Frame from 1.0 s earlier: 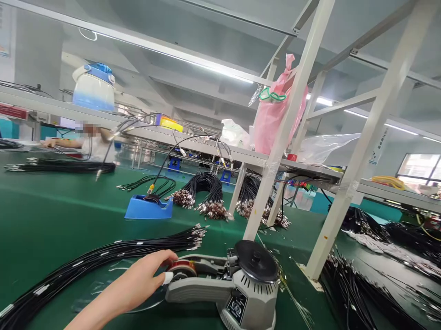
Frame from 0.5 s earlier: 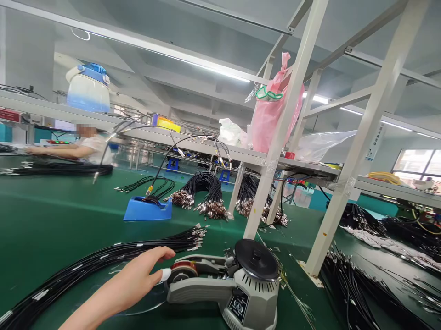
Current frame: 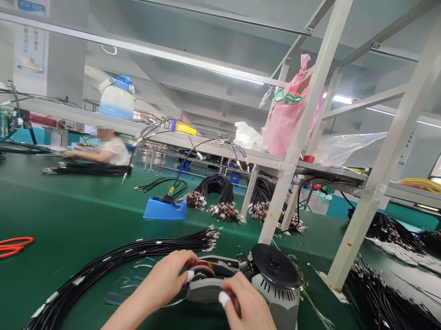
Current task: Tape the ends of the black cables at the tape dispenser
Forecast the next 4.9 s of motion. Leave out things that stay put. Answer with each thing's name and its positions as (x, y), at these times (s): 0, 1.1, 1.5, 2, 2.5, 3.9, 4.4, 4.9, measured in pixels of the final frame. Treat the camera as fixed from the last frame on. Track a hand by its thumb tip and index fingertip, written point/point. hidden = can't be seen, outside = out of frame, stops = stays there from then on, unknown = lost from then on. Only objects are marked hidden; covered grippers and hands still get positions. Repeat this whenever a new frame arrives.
yellow tape strip: hidden hidden hidden (222, 258) (234, 249) hidden hidden (243, 263)
left hand: (188, 270)/(198, 263) (183, 274)/(193, 269) (173, 279)/(187, 262) (193, 266)/(199, 262) (230, 255)/(236, 250) unknown

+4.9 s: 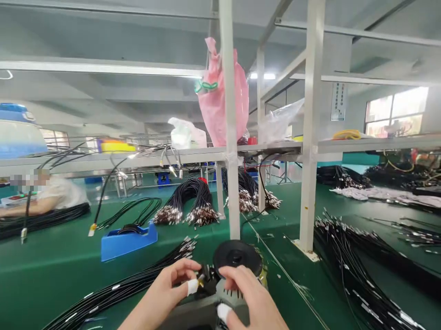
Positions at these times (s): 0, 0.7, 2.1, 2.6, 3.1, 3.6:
left hand: (200, 277)/(199, 268) (197, 285)/(203, 270) (185, 290)/(196, 274) (187, 287)/(199, 271) stops
right hand: (234, 302)/(214, 268) (217, 281)/(203, 264) (220, 281)/(209, 265) (219, 271)/(209, 256) (221, 265)/(216, 253) (229, 265)/(216, 254)

